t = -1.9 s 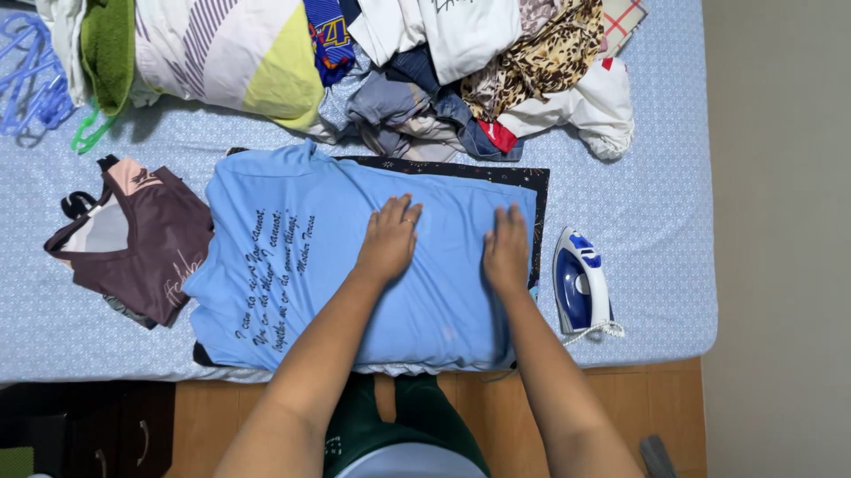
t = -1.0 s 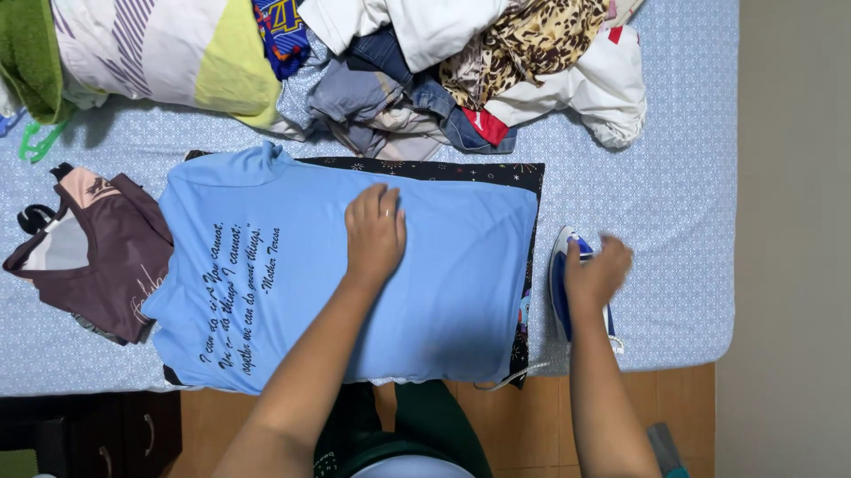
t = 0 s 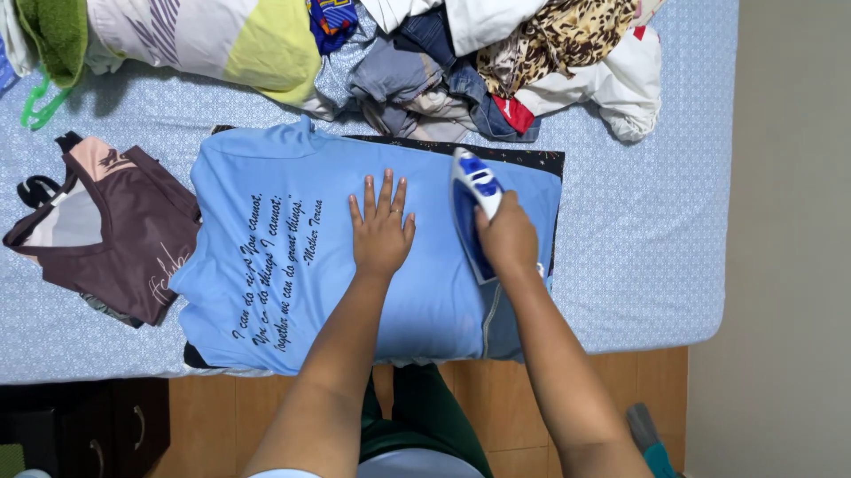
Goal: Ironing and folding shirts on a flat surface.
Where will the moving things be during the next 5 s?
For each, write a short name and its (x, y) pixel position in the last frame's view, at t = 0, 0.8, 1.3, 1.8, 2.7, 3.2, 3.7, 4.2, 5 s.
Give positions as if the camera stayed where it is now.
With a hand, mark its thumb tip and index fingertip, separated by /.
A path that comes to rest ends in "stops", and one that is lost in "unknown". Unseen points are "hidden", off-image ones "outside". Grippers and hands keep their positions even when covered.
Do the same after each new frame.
light blue printed T-shirt: (372, 250) (372, 250) (372, 250) (393, 224) (364, 247) (364, 247) (364, 247) (364, 247) (318, 270)
blue and white iron: (479, 215) (556, 236) (400, 281) (241, 232) (326, 192) (443, 210) (513, 222) (578, 242) (552, 300)
left hand: (411, 218)/(402, 182) (408, 215)/(397, 178) (304, 232)/(275, 205) (212, 261)/(199, 259) (296, 222)/(261, 196) (305, 221)/(271, 193) (396, 217)/(377, 178) (444, 226)/(429, 184) (444, 214)/(437, 211)
right hand: (478, 209)/(502, 208) (569, 227)/(585, 237) (410, 285)/(438, 263) (265, 216)/(287, 198) (353, 169)/(383, 155) (463, 191)/(493, 188) (519, 213)/(548, 209) (579, 229)/(597, 238) (513, 211)/(514, 200)

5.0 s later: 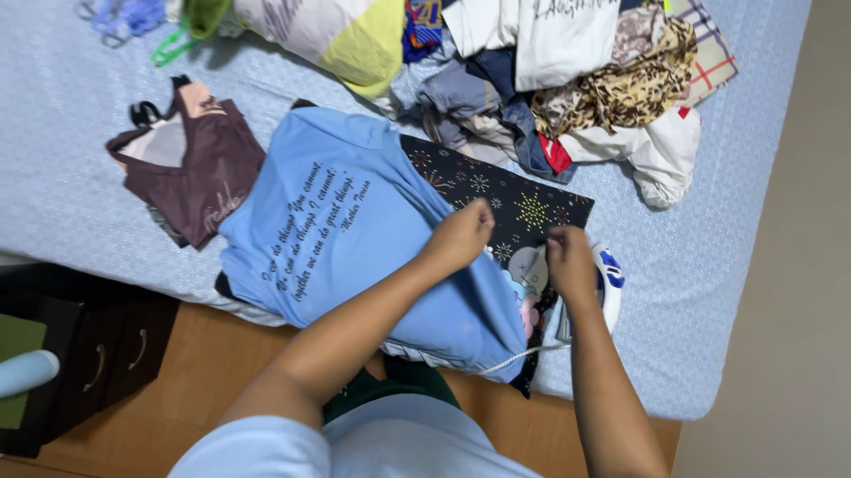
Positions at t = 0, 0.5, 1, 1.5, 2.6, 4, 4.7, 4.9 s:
light blue printed T-shirt: (366, 242) (337, 263) (345, 206) (542, 44) (431, 157) (426, 194) stops
blue and white iron: (601, 292) (601, 292) (601, 292) (601, 292) (601, 292) (601, 292) (585, 305) (553, 315)
left hand: (493, 222)/(487, 219) (324, 326)/(295, 291) (265, 131)/(268, 129) (319, 49)/(324, 25) (311, 150)/(308, 139) (437, 297)/(444, 270) (434, 293)/(438, 265) (432, 294)/(436, 266)
right hand: (552, 242)/(555, 232) (369, 203)/(331, 179) (476, 97)/(483, 79) (613, 188)/(621, 160) (529, 244)/(532, 243) (542, 307)/(572, 297) (575, 316)/(590, 318) (539, 323)/(554, 326)

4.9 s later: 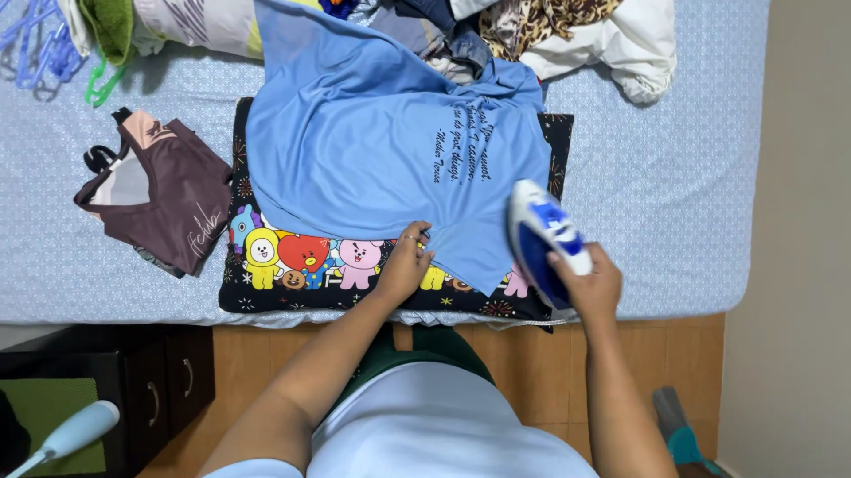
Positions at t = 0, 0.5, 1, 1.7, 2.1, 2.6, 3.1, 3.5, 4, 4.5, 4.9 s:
light blue printed T-shirt: (396, 149) (392, 157) (392, 152) (391, 142) (391, 142) (390, 152) (400, 146) (367, 130) (426, 133) (390, 195) (382, 214)
blue and white iron: (548, 243) (501, 260) (526, 264) (501, 247) (578, 243) (579, 225) stops
left hand: (432, 256)/(428, 226) (423, 254)/(417, 229) (420, 252)/(416, 224) (430, 254)/(444, 225) (423, 248)/(441, 224) (451, 239)/(455, 230) (492, 282)/(498, 271) (462, 198)/(487, 167) (513, 187)/(509, 151) (295, 179)/(294, 162) (333, 305)/(343, 243)
right hand: (551, 256)/(571, 255) (500, 268)/(520, 259) (527, 262)/(545, 271) (498, 253)/(519, 247) (578, 237)/(596, 250) (583, 224)/(601, 224) (509, 206)/(507, 195) (505, 139)/(487, 121) (460, 180)/(456, 172) (487, 281)/(495, 262) (448, 283)/(466, 237)

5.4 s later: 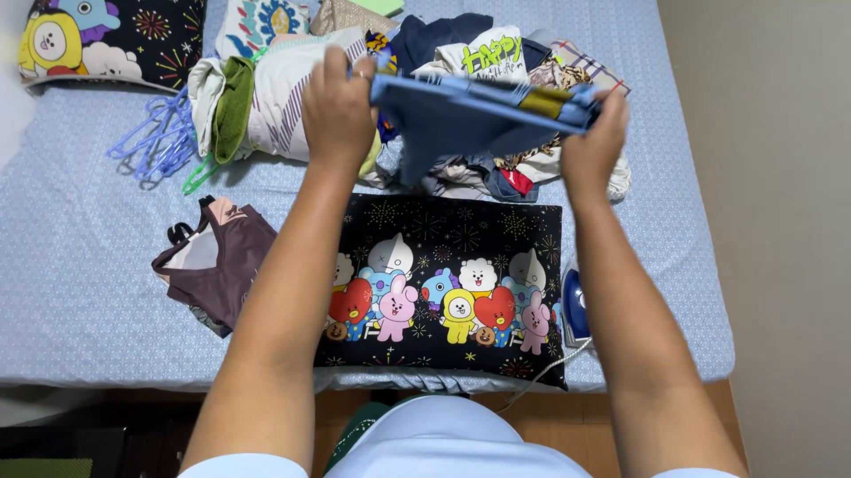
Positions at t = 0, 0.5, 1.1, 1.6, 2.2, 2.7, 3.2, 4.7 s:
light blue printed T-shirt: (472, 119) (455, 203) (446, 235) (430, 229) (437, 218) (442, 196) (424, 229) (428, 236)
left hand: (369, 93)/(371, 62) (354, 271)/(355, 252) (361, 292)/(382, 263) (354, 291)/(360, 260) (362, 246)/(368, 236) (352, 232)/(362, 225) (382, 294)/(386, 285) (403, 322)/(412, 300)
right hand: (583, 130)/(591, 103) (540, 283)/(540, 277) (530, 307)/(529, 296) (529, 306)/(538, 292) (552, 263)/(555, 259) (580, 231)/(579, 225) (519, 303)/(520, 291) (548, 314)/(557, 309)

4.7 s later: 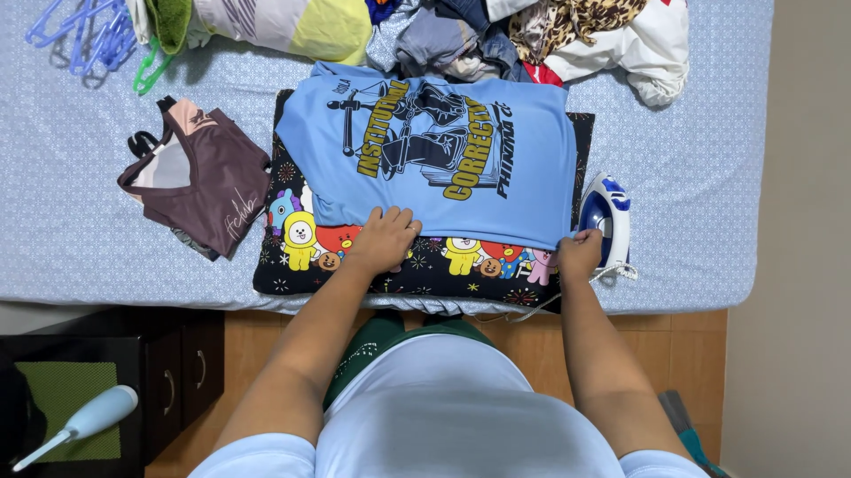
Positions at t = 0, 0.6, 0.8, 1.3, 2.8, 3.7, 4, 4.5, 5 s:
blue and white iron: (606, 223) (606, 223) (606, 223) (606, 223) (617, 209) (457, 203) (527, 205) (559, 203) (309, 209)
left hand: (403, 254)/(413, 230) (404, 245)/(407, 234) (425, 245)/(432, 237) (434, 244)/(443, 235) (371, 211)/(335, 190) (344, 209)/(333, 211) (344, 210)/(332, 212) (345, 208)/(319, 201) (347, 213)/(315, 196)
right hand: (568, 241)/(579, 237) (584, 234)/(595, 227) (560, 235)/(577, 224) (556, 245)/(573, 229) (626, 220)/(638, 217) (479, 200)/(503, 196) (545, 200)/(567, 206) (572, 194)/(594, 204) (359, 208)/(378, 189)

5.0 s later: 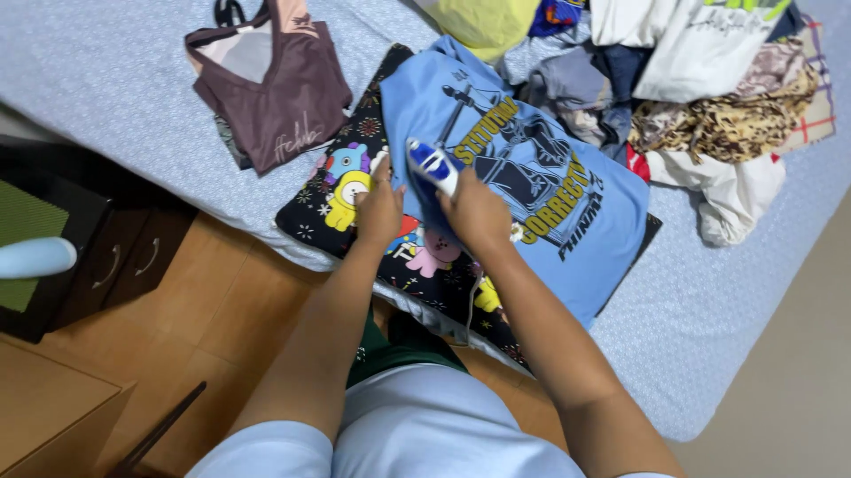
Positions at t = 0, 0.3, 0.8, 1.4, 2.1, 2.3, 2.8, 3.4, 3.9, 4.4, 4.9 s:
light blue printed T-shirt: (516, 179) (516, 179) (501, 165) (486, 160) (501, 154) (505, 157) (499, 158) (495, 155) (496, 163) (496, 164) (507, 153)
blue and white iron: (436, 186) (460, 173) (467, 192) (425, 173) (460, 200) (461, 200) (452, 201) (432, 173) (407, 193) (414, 172) (462, 207)
left hand: (405, 189)/(383, 155) (401, 159)/(402, 164) (379, 154)/(363, 145) (346, 180)/(308, 153) (374, 132)/(367, 130) (355, 151)/(342, 138) (378, 192)/(350, 167) (381, 197)/(357, 177) (358, 207)/(336, 191) (359, 202)/(337, 181) (396, 106)/(387, 117)
right hand: (437, 197)/(463, 188) (458, 166)/(485, 161) (467, 194)/(494, 194) (423, 175)/(447, 158) (462, 203)/(485, 197) (462, 204)/(486, 197) (451, 206)/(474, 195) (430, 173)/(455, 158) (410, 203)/(418, 177) (407, 164)/(431, 147) (460, 214)/(481, 198)

